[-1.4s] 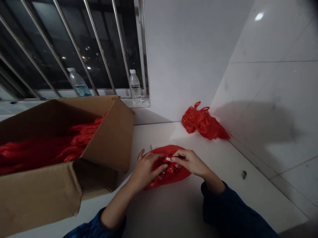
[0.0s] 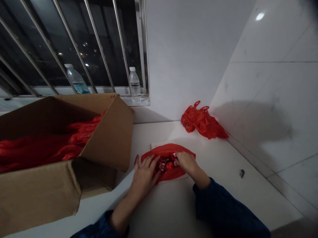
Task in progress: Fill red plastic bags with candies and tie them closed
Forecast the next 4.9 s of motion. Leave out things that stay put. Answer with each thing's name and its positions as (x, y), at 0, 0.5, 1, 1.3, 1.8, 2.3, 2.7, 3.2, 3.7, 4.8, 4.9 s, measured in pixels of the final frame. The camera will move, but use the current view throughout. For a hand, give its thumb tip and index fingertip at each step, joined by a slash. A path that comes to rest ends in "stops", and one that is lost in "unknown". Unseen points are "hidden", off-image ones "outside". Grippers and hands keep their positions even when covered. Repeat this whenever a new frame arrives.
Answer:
red plastic bag of candies: (168, 163) (168, 163) (167, 164) (167, 163) (167, 163) (167, 163) (167, 165) (169, 165) (173, 153) (166, 159) (167, 163)
shiny red candy packet with white edge: hidden hidden (169, 161) (166, 162) (167, 164) (171, 167) (177, 163) (177, 163) hidden hidden hidden
left hand: (158, 170)/(161, 157) (156, 170)/(160, 157) (151, 171)/(159, 158) (155, 165)/(157, 156) (162, 168)/(160, 155) (153, 167)/(153, 156) (150, 183)/(154, 171) (145, 173)/(149, 170) (141, 136)/(140, 128) (152, 126)/(155, 134) (163, 132)/(163, 133)
right hand: (177, 158)/(174, 157) (166, 164)/(161, 160) (174, 162)/(171, 160) (173, 162)/(170, 164) (171, 170)/(169, 155) (172, 170)/(169, 162) (185, 163)/(180, 158) (195, 162)/(190, 166) (203, 130)/(203, 133) (181, 130)/(179, 118) (168, 145)/(168, 121)

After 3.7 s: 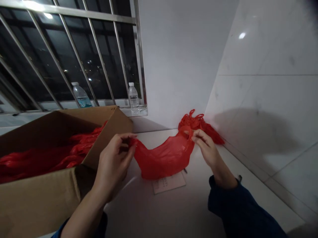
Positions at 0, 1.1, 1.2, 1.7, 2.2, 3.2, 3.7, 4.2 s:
red plastic bag of candies: (163, 160) (156, 166) (156, 169) (157, 175) (157, 169) (160, 164) (172, 166) (147, 165)
left hand: (135, 145)/(134, 138) (145, 136)/(148, 143) (155, 140)/(156, 141) (163, 157)/(164, 140) (159, 141)/(162, 136) (156, 137)/(157, 133) (174, 160)/(173, 145) (159, 138)/(164, 138)
right hand: (193, 137)/(193, 140) (171, 139)/(169, 128) (159, 153)/(159, 131) (158, 153)/(150, 149) (167, 148)/(165, 145) (167, 153)/(169, 154) (174, 136)/(173, 140) (146, 181)/(144, 154)

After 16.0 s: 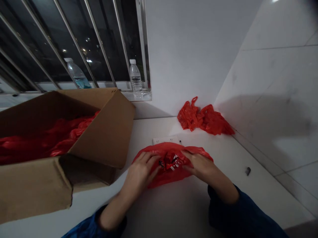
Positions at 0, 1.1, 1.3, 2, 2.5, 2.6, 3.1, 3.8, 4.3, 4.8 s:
red and white candy packet with Chinese characters: hidden (172, 156) (172, 156) (173, 156) (168, 154) (167, 157) (168, 162) (167, 158) (167, 158) (164, 160)
left hand: (159, 167)/(161, 158) (157, 152)/(162, 148) (158, 153)/(163, 150) (173, 160)/(171, 154) (167, 157)/(166, 150) (167, 160)/(165, 152) (162, 159)/(159, 165) (166, 162)/(158, 167) (166, 161)/(159, 166) (164, 158)/(163, 164)

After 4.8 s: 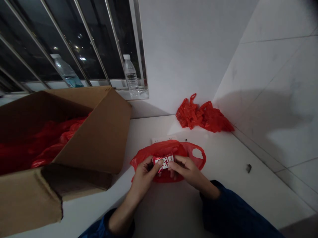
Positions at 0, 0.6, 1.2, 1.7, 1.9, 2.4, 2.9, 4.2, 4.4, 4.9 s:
red and white candy packet with Chinese characters: (163, 162) (165, 161) (167, 158) (169, 162) (170, 165) (169, 165) (170, 155) (173, 150) (167, 156) (167, 156)
left hand: (163, 160)/(162, 167) (167, 165)/(166, 171) (165, 163)/(164, 173) (166, 167)/(166, 174) (164, 165)/(163, 168) (159, 163)/(158, 167) (161, 170)/(163, 168) (163, 166)/(165, 161) (166, 172)/(169, 171) (167, 177)/(170, 177)
right hand: (169, 163)/(169, 170) (171, 161)/(171, 169) (176, 154)/(179, 166) (178, 153)/(179, 160) (177, 155)/(178, 159) (178, 158)/(179, 161) (181, 151)/(175, 150) (181, 155)/(178, 150) (179, 161)/(177, 161) (181, 171)/(175, 161)

